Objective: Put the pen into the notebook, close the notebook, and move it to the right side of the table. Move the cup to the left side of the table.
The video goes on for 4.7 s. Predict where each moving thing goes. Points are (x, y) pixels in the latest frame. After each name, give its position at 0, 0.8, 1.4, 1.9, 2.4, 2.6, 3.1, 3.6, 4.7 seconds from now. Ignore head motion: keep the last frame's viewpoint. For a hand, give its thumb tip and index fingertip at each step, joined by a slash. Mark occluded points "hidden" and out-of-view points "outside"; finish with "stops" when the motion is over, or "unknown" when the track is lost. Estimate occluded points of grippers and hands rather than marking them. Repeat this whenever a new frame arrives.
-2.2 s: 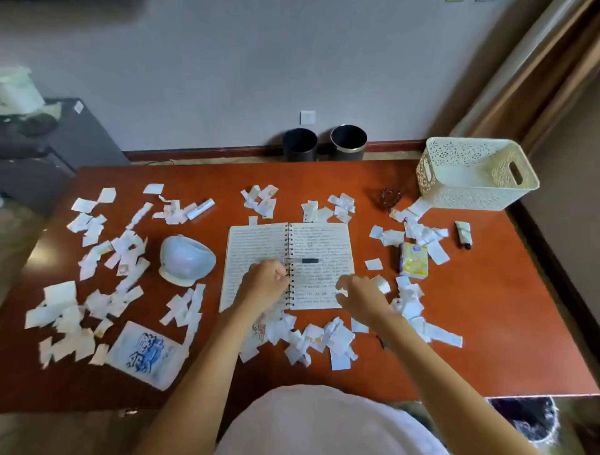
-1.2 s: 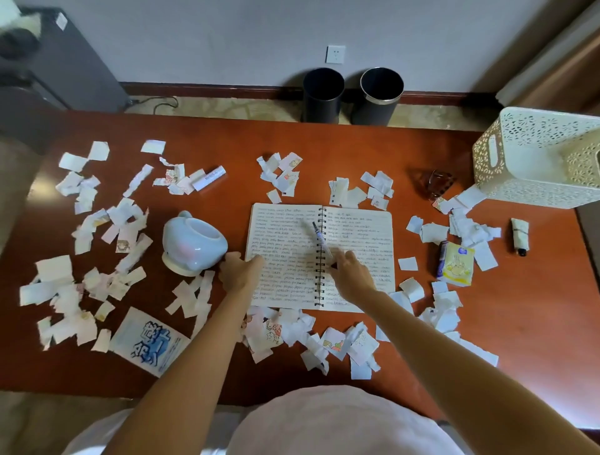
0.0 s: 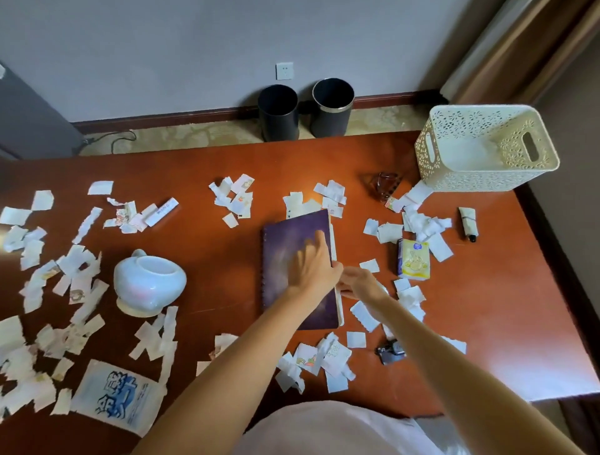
purple spiral notebook: (299, 269) (295, 280) (308, 267) (466, 288) (547, 277) (538, 273) (519, 277) (525, 280) hidden
left hand: (334, 254)/(314, 223) (270, 276)/(263, 276) (294, 265)/(288, 253) (431, 286)/(435, 278) (510, 284)/(511, 274) (501, 283)/(496, 268) (481, 287)/(469, 273) (482, 285)/(468, 272) (102, 310)/(99, 303)
right hand: (340, 274)/(331, 278) (336, 286)/(333, 269) (352, 289)/(344, 278) (505, 309)/(505, 302) (588, 291)/(574, 268) (575, 287)/(560, 263) (550, 286)/(532, 266) (550, 288)/(541, 267) (130, 284)/(125, 258)

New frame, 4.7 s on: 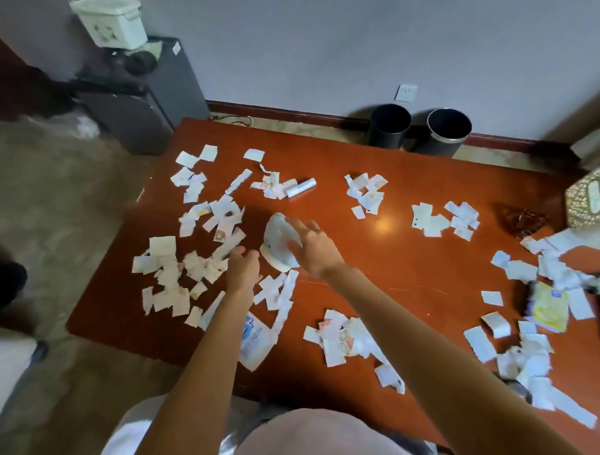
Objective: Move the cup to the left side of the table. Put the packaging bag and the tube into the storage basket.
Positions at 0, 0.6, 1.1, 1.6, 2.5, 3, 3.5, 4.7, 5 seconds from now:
pale blue ceramic mug: (280, 242) (301, 243) (318, 254) (304, 261) (138, 223) (153, 213) (152, 214) (144, 212) (144, 212)
blue and white packaging bag: (254, 340) (254, 340) (254, 340) (254, 340) (254, 340) (254, 340) (254, 340) (253, 305) (275, 253)
left hand: (252, 253)/(245, 247) (282, 241)/(277, 241) (319, 232)/(306, 225) (301, 236)/(291, 240) (107, 206)/(117, 207) (130, 200)/(133, 189) (132, 201)/(128, 192) (220, 267)/(220, 258) (262, 245)/(267, 251)
right hand: (288, 238)/(285, 215) (291, 218)/(294, 210) (337, 232)/(347, 221) (337, 242)/(329, 247) (144, 211)/(150, 212) (164, 205)/(167, 207) (172, 209)/(178, 203) (275, 290)/(270, 285) (285, 246)/(293, 239)

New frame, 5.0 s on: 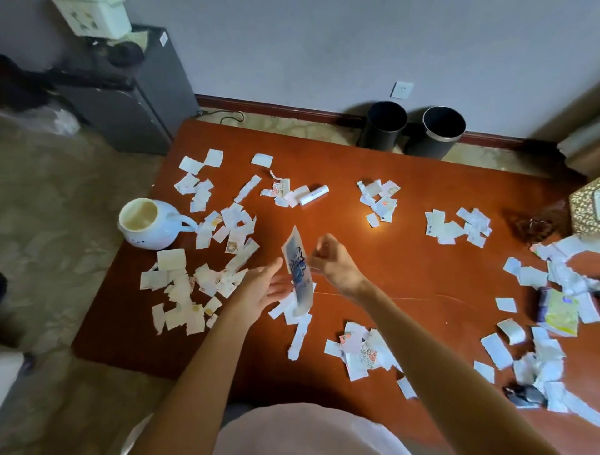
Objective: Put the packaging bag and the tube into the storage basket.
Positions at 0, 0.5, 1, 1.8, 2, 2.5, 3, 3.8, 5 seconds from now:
blue and white packaging bag: (298, 269) (272, 217) (267, 208) (460, 227) (574, 229) outside outside outside outside
small white cylindrical tube: (314, 194) (314, 194) (322, 211) (522, 211) outside outside hidden hidden (586, 237)
left hand: (283, 260)/(287, 265) (262, 206)/(258, 209) (257, 197)/(253, 199) (460, 218)/(456, 207) (566, 219)/(548, 208) outside outside outside outside
right hand: (307, 260)/(318, 255) (313, 189)/(315, 202) (316, 203)/(323, 211) (494, 214)/(506, 219) outside outside outside outside (597, 237)/(599, 221)

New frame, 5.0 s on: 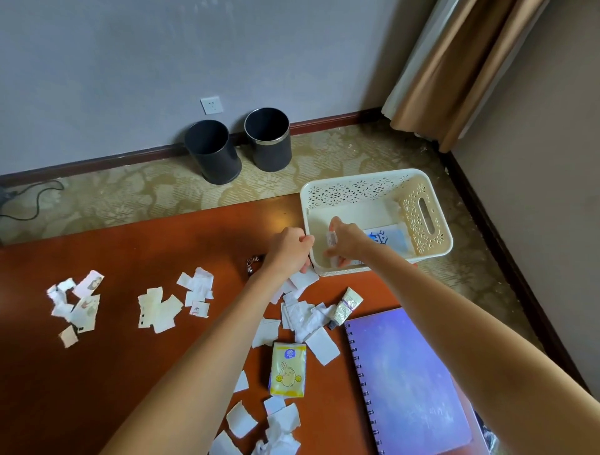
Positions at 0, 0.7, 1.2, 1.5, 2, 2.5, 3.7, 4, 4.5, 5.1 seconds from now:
hand cream tube with black cap: (344, 308) (344, 308) (349, 299) (342, 295) (328, 282) (339, 227) (320, 254) stops
yellow tissue pack: (288, 370) (288, 370) (279, 340) (281, 326) (273, 277) (304, 210) (331, 207) (352, 205) (327, 216) (330, 218)
left hand: (307, 233)/(306, 252) (280, 336)/(273, 332) (274, 330)/(270, 328) (275, 315)/(272, 314) (262, 262)/(259, 261) (292, 199)/(285, 181) (321, 191)/(319, 184) (305, 190)/(314, 180) (303, 205)/(300, 202) (245, 246)/(241, 243)
right hand: (323, 254)/(331, 230) (326, 313)/(321, 302) (335, 314)/(333, 313) (331, 308)/(355, 294) (321, 261)/(330, 293) (338, 219)/(340, 215) (340, 194)/(339, 202) (357, 209)/(359, 215) (337, 213)/(340, 219) (321, 213)/(314, 200)

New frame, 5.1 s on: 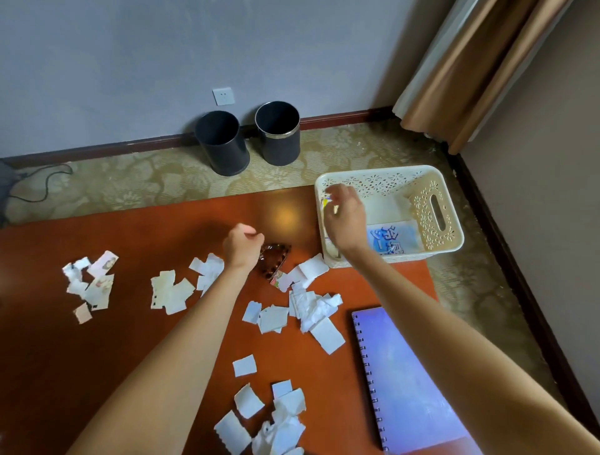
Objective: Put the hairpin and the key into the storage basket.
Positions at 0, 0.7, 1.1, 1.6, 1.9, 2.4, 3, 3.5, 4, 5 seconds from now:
brown triangular hair claw clip: (274, 260) (236, 308) (196, 412) (256, 434) (257, 427) (281, 332) (392, 204) (375, 207) stops
black key with fob: outside outside outside outside outside (225, 378) (342, 224) (355, 207) (356, 206) (373, 207)
left hand: (257, 234)/(253, 231) (227, 296)/(224, 285) (172, 403)/(175, 382) outside (229, 454)/(232, 447) (212, 341)/(218, 348) (343, 202)/(348, 208) (354, 207)/(359, 198) (365, 218)/(350, 195) (360, 218)/(359, 210)
right hand: (335, 205)/(328, 191) (258, 305)/(254, 297) (206, 405)/(220, 396) (270, 438)/(278, 425) (274, 425)/(280, 423) (297, 331)/(301, 318) (407, 207)/(401, 202) (391, 203)/(386, 205) (384, 201)/(389, 205) (383, 203)/(387, 206)

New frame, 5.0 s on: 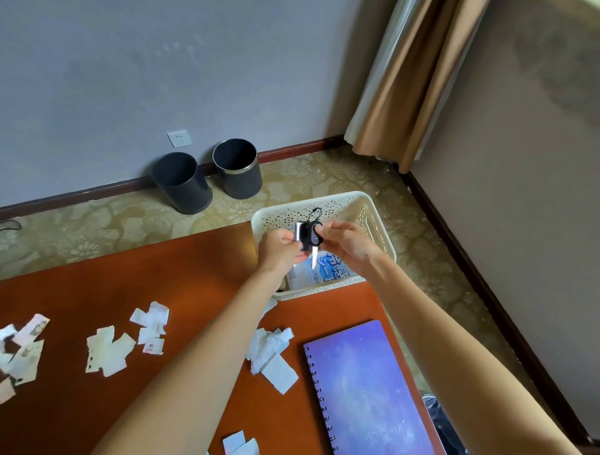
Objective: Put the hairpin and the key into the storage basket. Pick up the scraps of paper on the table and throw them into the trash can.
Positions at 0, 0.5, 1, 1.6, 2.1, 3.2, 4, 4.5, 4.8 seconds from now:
black key with fob: (310, 235) (345, 226) (339, 229) (336, 239) (334, 248) stops
bunch of white paper scraps: outside outside outside outside (245, 449) (273, 413) (266, 414) (277, 422) (270, 414)
white paper scrap with serrated edge: outside outside outside outside outside outside outside outside (232, 445)
left hand: (297, 248)/(297, 240) (300, 241)/(309, 234) (299, 250)/(309, 234) (269, 237)/(281, 227) outside/(159, 451) outside (233, 449)/(230, 420) (241, 447)/(242, 405) (220, 437)/(224, 419)
right hand: (316, 231)/(318, 234) (351, 223)/(351, 214) (350, 227)/(343, 221) (328, 223)/(322, 205) outside/(227, 444) (257, 445)/(259, 453) (255, 451)/(259, 418) (272, 440)/(268, 430) (266, 438)/(262, 426)

